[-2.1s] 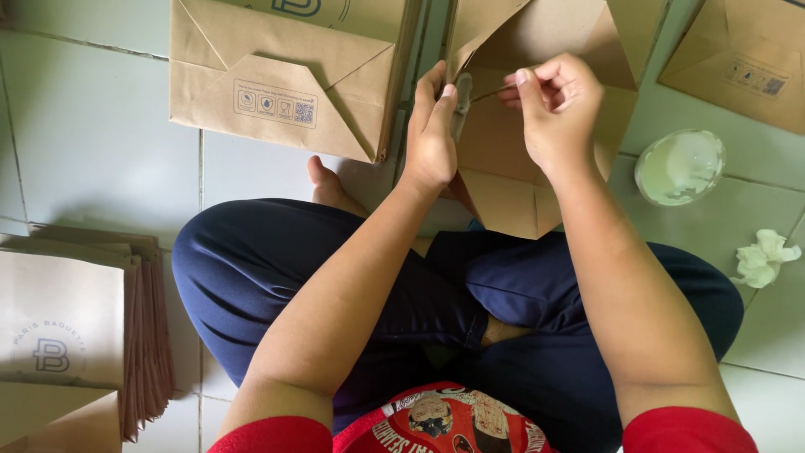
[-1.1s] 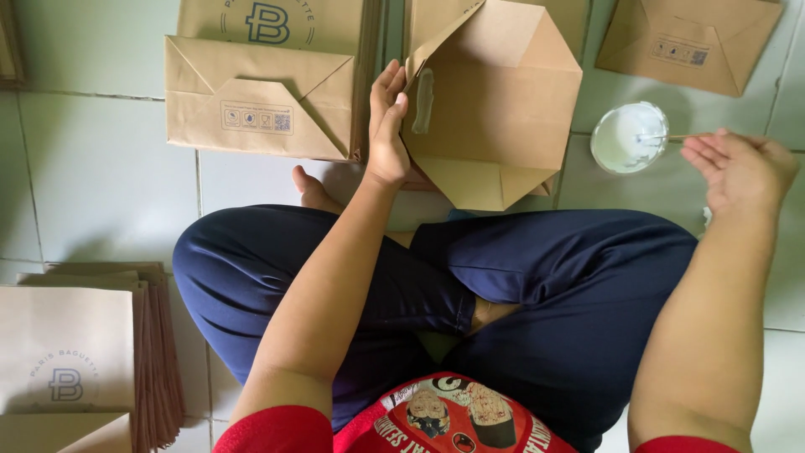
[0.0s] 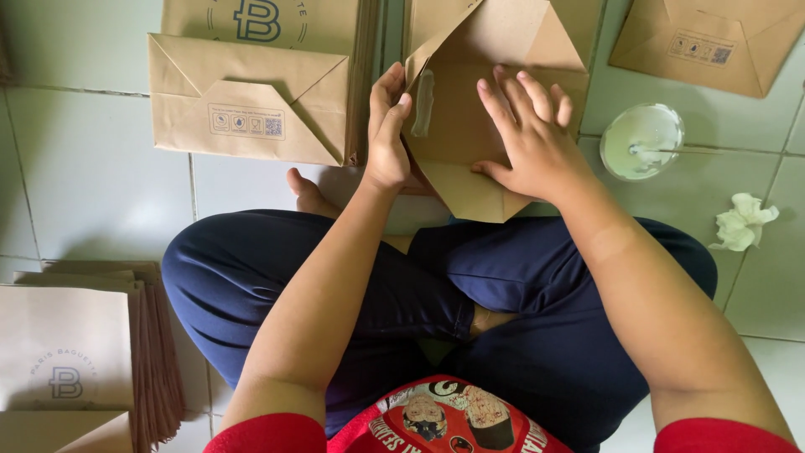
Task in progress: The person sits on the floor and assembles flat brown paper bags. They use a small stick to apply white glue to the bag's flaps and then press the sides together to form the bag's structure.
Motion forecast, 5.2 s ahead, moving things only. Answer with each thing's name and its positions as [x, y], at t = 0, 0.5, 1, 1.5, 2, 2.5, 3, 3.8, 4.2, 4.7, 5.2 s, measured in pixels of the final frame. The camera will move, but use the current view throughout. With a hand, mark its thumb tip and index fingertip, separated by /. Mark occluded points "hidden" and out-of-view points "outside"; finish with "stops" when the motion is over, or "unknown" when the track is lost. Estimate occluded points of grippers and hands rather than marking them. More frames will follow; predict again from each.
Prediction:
small wooden glue stick: [667, 151] [667, 151] [667, 151] [667, 151] [667, 151] [667, 151] [676, 149] [660, 148] [652, 143] [652, 144] [686, 121]
right hand: [475, 173]/[482, 85] [475, 172]/[484, 80] [476, 171]/[487, 77] [475, 169]/[488, 76] [543, 105]/[552, 69] [719, 142]/[731, 129] [704, 145]/[701, 144] [692, 156]/[677, 163] [682, 154]/[667, 165] [688, 147]/[669, 160] [727, 117]/[705, 134]

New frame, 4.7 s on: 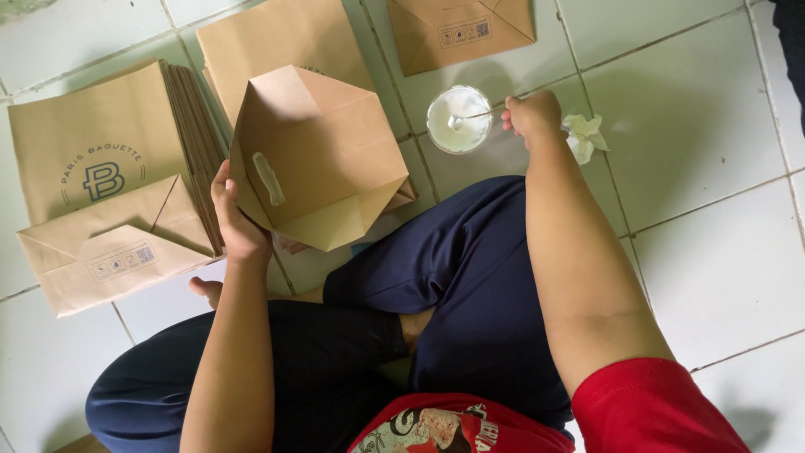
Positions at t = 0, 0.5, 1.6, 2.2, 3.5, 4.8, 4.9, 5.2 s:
small wooden glue stick: [481, 115] [469, 91] [281, 142] [280, 154] [306, 161] [327, 147] [336, 134] [436, 74]
left hand: [229, 179]/[227, 158] [236, 183]/[234, 163] [255, 168]/[242, 155] [247, 172]/[244, 156] [246, 173]/[245, 158] [247, 172]/[245, 157] [249, 171]/[243, 154] [248, 181]/[238, 139]
right hand: [512, 102]/[504, 118] [501, 73]/[496, 92] [314, 120]/[334, 133] [318, 125]/[341, 142] [345, 118]/[355, 142] [374, 104]/[381, 124] [384, 89]/[392, 107] [499, 37]/[505, 58]

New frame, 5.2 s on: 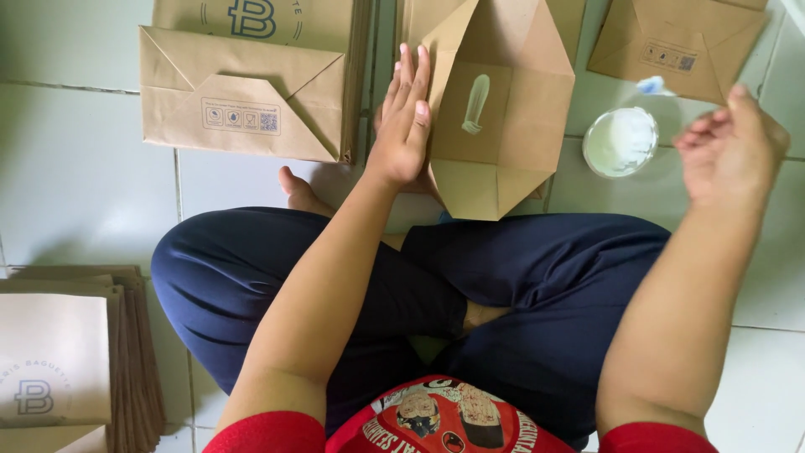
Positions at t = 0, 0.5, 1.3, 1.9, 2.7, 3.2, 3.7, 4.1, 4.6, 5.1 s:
brown paper bag with unfolded bottom flaps: [496, 108] [491, 116] [485, 111] [484, 112] [484, 120] [479, 115] [480, 119] [491, 120] stops
small wooden glue stick: [687, 97] [687, 147] [634, 154] [628, 157] [640, 170] [640, 170] [640, 170] hidden hidden hidden
left hand: [422, 105]/[422, 52] [446, 114]/[438, 64] [444, 122]/[444, 73] [446, 121]/[447, 76] [446, 127]/[447, 83] [417, 103]/[384, 58] [426, 123]/[400, 57] [426, 119]/[401, 61] [579, 174]/[573, 130] [636, 197]/[594, 124]
right hand: [731, 87]/[725, 111] [710, 153]/[697, 170] [663, 159]/[659, 176] [656, 162]/[652, 179] [686, 162]/[689, 171] [499, 122]/[556, 85] [543, 113]/[563, 87] [605, 119]/[585, 93] [597, 121]/[581, 96] [631, 87]/[580, 93]

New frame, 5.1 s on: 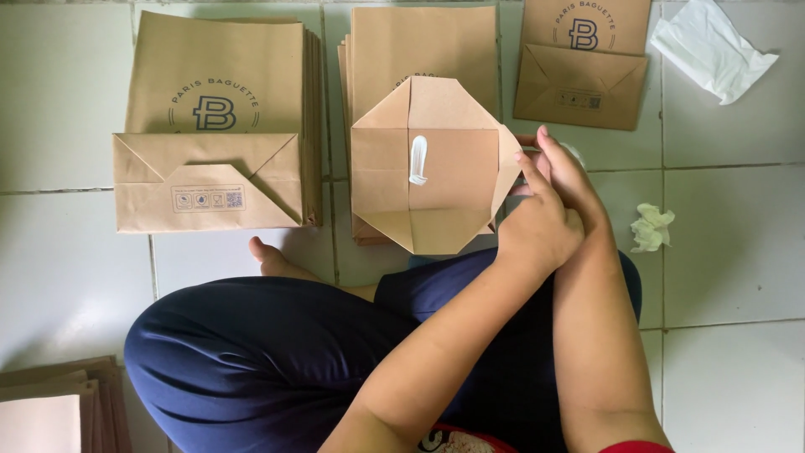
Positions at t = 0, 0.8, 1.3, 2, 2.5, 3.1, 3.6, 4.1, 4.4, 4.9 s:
small wooden glue stick: hidden [573, 186] [576, 180] [575, 172] [575, 170] [580, 177] [583, 177] [603, 146] [501, 144] [488, 134]
left hand: [562, 216]/[517, 160] [560, 225]/[524, 165] [551, 224]/[516, 163] [542, 218]/[513, 160] [541, 222]/[511, 166] [539, 224]/[508, 168] [542, 224]/[509, 167] [554, 222]/[524, 164] [573, 240]/[557, 198] [572, 238]/[560, 213]
right hand: [541, 126]/[505, 136] [582, 199]/[593, 195] [593, 181]/[589, 187] [595, 163]/[582, 181] [594, 166]/[589, 175] [600, 180]/[587, 181] [601, 175]/[592, 183] [649, 143]/[647, 148] [519, 140]/[514, 142] [500, 131]/[497, 131]

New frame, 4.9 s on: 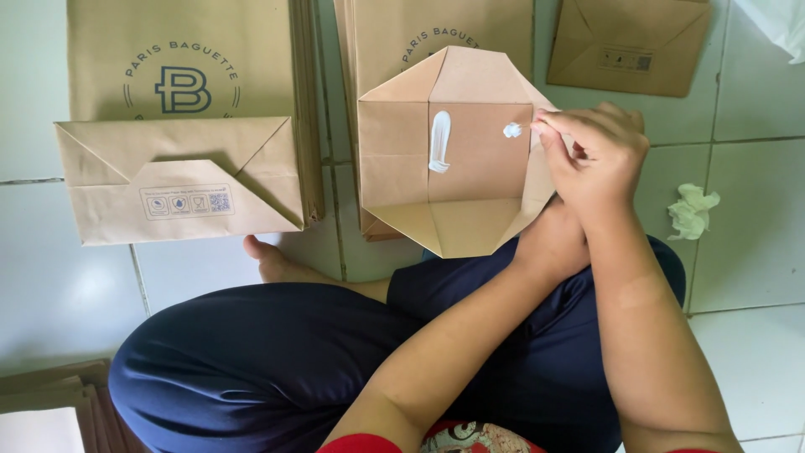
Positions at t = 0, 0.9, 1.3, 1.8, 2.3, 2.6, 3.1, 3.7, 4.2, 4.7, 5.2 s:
brown paper bag with unfolded bottom flaps: [459, 151] [456, 151] [455, 150] [455, 150] [457, 149] [456, 149] [457, 150] [458, 147] [457, 180] [450, 161] [442, 148]
small wooden glue stick: [532, 126] [525, 123] [520, 134] [518, 162] [534, 135] [531, 125] [519, 165] [674, 111] [630, 152] stops
left hand: [611, 238]/[595, 205] [602, 225]/[584, 214] [603, 222]/[586, 210] [598, 218]/[595, 203] [600, 213]/[566, 147] [607, 222]/[578, 193] [600, 218]/[600, 184] [583, 220]/[548, 153] [460, 231]/[455, 191] [392, 149]/[415, 99] [415, 142]/[401, 91]
right hand: [542, 118]/[539, 117] [540, 123]/[540, 132] [535, 129]/[535, 137] [532, 152]/[532, 158] [559, 122]/[561, 129] [555, 121]/[550, 126] [540, 152]/[540, 154] [731, 126]/[735, 120] [674, 139]/[679, 122] [482, 157]/[489, 105] [450, 166]/[472, 104]

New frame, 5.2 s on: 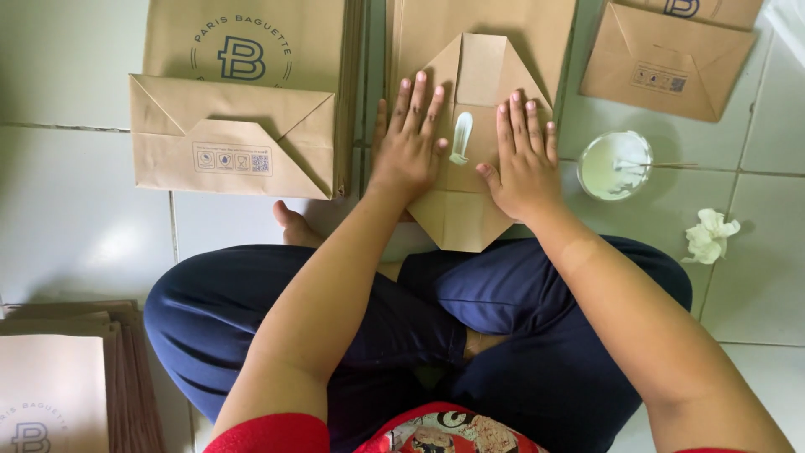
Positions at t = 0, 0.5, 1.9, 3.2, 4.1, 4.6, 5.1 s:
small wooden glue stick: [658, 165] [658, 165] [658, 165] [661, 183] [645, 181] stops
left hand: [446, 135]/[440, 86] [445, 136]/[440, 89] [400, 148]/[401, 115] [377, 122]/[389, 122] stops
right hand: [476, 162]/[504, 106] [470, 146]/[504, 91] [699, 162]/[715, 140] [702, 208]/[685, 196] [650, 207]/[646, 207] [649, 208]/[642, 208] [651, 199]/[645, 200]

